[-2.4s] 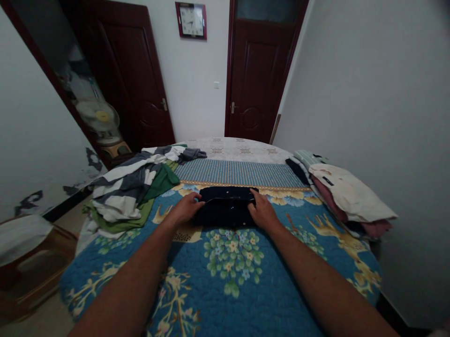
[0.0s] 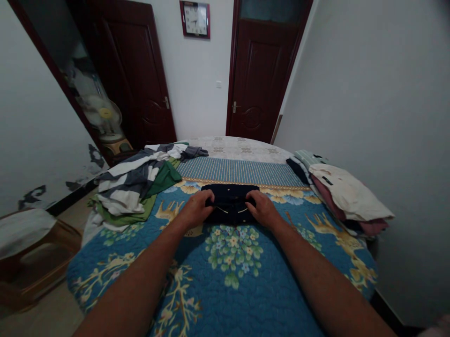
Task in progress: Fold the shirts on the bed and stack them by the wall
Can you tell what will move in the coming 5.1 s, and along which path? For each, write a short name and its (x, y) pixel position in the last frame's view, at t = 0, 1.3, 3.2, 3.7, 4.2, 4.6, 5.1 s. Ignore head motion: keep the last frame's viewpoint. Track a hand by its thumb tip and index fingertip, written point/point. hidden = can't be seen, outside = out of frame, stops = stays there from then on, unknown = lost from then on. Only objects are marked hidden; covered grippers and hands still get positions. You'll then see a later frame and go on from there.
navy buttoned shirt: (231, 204) (228, 201) (262, 186) (350, 154) (349, 168) (347, 178) (343, 177)
left hand: (211, 207)/(212, 204) (238, 222)/(240, 204) (211, 199)/(210, 193) stops
right hand: (248, 203)/(245, 200) (249, 195)/(253, 186) (290, 182)/(290, 179) (375, 161)/(378, 160) unknown

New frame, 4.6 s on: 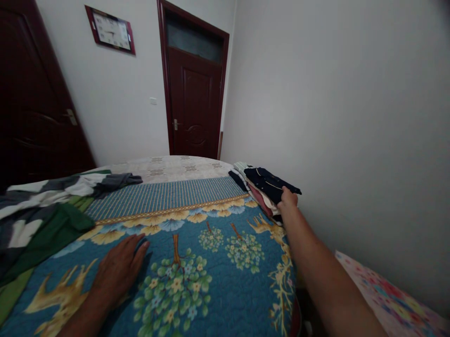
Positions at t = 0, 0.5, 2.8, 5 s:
navy buttoned shirt: (271, 183) (265, 193) stops
grey and white striped shirt: (32, 206) (32, 206) hidden (135, 256)
right hand: (283, 184)/(287, 183) (257, 188)/(257, 175) (187, 238)/(184, 231) unknown

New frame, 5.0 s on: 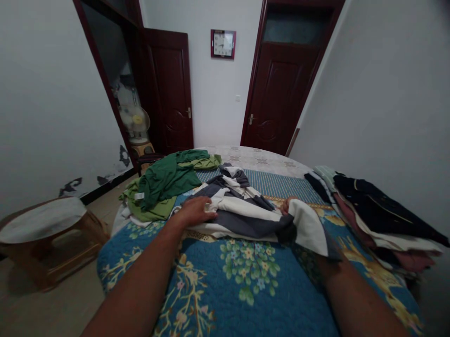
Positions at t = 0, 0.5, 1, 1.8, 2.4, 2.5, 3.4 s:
grey and white striped shirt: (243, 208) (231, 208) (237, 219) (233, 209) (252, 220) (252, 221) (258, 226)
left hand: (212, 211)/(211, 205) (179, 182)/(180, 182) unknown

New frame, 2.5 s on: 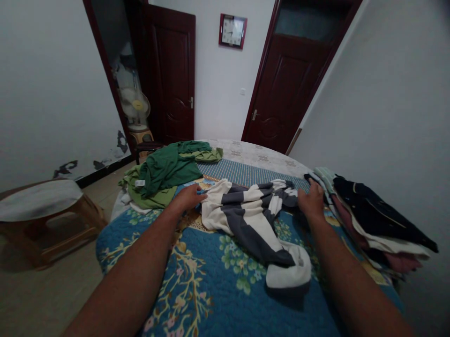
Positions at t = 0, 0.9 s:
left hand: (206, 197)/(202, 193) (221, 194)/(222, 177)
right hand: (301, 190)/(307, 178) (272, 211)/(264, 201)

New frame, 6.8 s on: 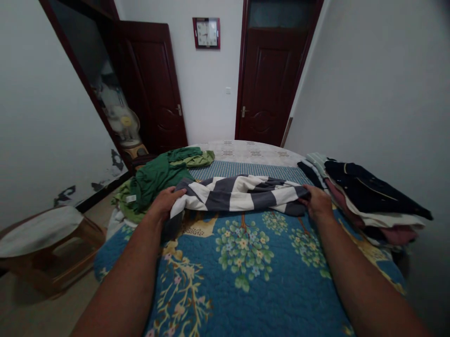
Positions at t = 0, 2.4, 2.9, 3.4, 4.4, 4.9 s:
grey and white striped shirt: (238, 195) (237, 175) (240, 182) (241, 183) (236, 180) (233, 184)
left hand: (190, 191)/(187, 189) (192, 187)/(191, 190) (191, 195)/(189, 201) (194, 194)/(191, 197) (201, 220)/(200, 209) unknown

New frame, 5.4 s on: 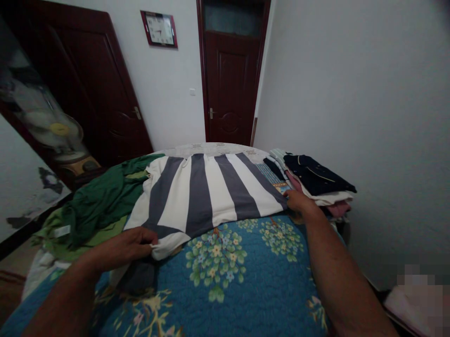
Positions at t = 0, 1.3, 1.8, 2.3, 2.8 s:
left hand: (159, 247)/(151, 255) (205, 236)/(213, 228) (199, 230)/(201, 231) (194, 234)/(199, 234) (190, 239)/(199, 236)
right hand: (286, 204)/(283, 199) (221, 232)/(217, 229) (230, 219)/(227, 219) (239, 216)/(236, 216) (244, 221)/(240, 221)

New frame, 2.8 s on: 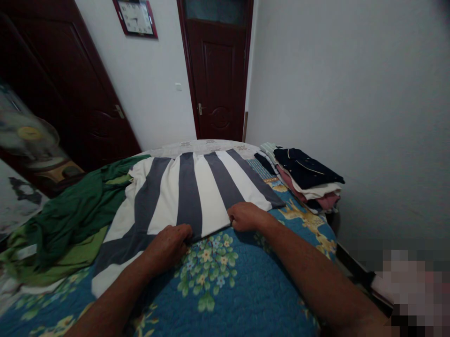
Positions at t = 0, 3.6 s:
left hand: (178, 246)/(187, 242) (96, 258)/(108, 256)
right hand: (234, 222)/(231, 221) (278, 194)/(273, 193)

